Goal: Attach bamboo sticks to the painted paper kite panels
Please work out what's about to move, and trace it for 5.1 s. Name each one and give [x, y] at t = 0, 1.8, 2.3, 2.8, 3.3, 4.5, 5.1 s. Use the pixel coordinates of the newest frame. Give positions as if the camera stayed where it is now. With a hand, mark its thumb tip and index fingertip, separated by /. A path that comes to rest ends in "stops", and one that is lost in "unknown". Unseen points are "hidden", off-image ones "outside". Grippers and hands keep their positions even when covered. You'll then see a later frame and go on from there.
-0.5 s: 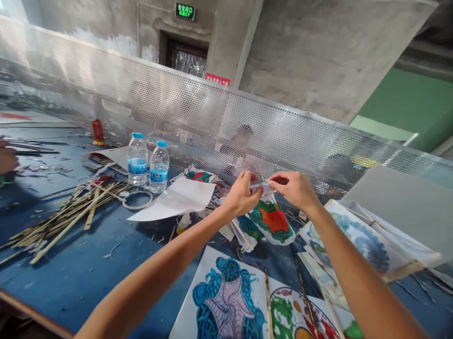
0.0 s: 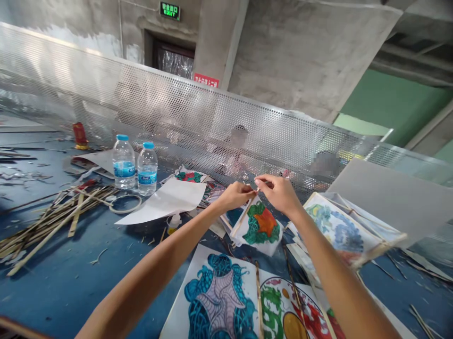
paper with orange star on green: [262, 224] [255, 211] [255, 211] [256, 210] [254, 221] [254, 232] [254, 236]
bamboo stick with white paper residue: [243, 217] hidden [41, 219] [41, 219] hidden hidden hidden
pale bamboo stick: hidden hidden hidden [253, 187] [224, 189] stops
left hand: [261, 193]/[248, 201] [244, 183]/[244, 190] unknown

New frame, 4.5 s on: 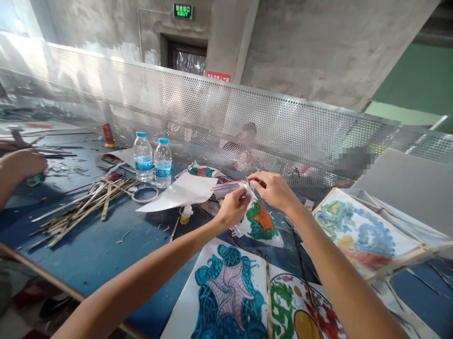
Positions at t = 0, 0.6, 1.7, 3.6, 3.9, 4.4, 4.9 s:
paper with orange star on green: [260, 222] [261, 227] [257, 231] [243, 245] [242, 243] [254, 244] [281, 224]
pale bamboo stick: [230, 185] [233, 183] hidden [46, 183] stops
red and orange patterned paper panel: hidden hidden hidden [232, 190] [232, 190] [245, 200] [252, 197]
left hand: [250, 196]/[241, 202] [250, 200]/[244, 205] [237, 207]/[237, 210] [163, 270]/[177, 251] [183, 256]/[193, 240] [221, 203]/[229, 195] [240, 192]/[242, 185]

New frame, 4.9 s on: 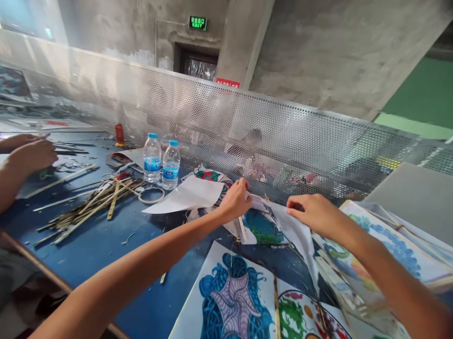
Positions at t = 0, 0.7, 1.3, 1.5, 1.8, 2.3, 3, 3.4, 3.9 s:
paper with orange star on green: [296, 235] [299, 236] [310, 227] [316, 227] [337, 220] [325, 223] [239, 243] [249, 203] [296, 214]
red and orange patterned paper panel: [259, 203] [249, 200] [252, 196] [257, 196] [258, 193] [251, 193] hidden hidden hidden
left hand: [248, 198]/[250, 190] [270, 204]/[270, 210] [267, 201]/[265, 206] [263, 200]/[262, 205] [251, 195]/[250, 200] [243, 187]/[243, 193] [242, 211]/[249, 212] [254, 219]/[254, 208] [265, 219]/[257, 182]
right hand: [288, 209]/[289, 215] [294, 207]/[293, 212] [303, 191]/[302, 194] [310, 188]/[310, 191] [343, 182]/[342, 184] unknown

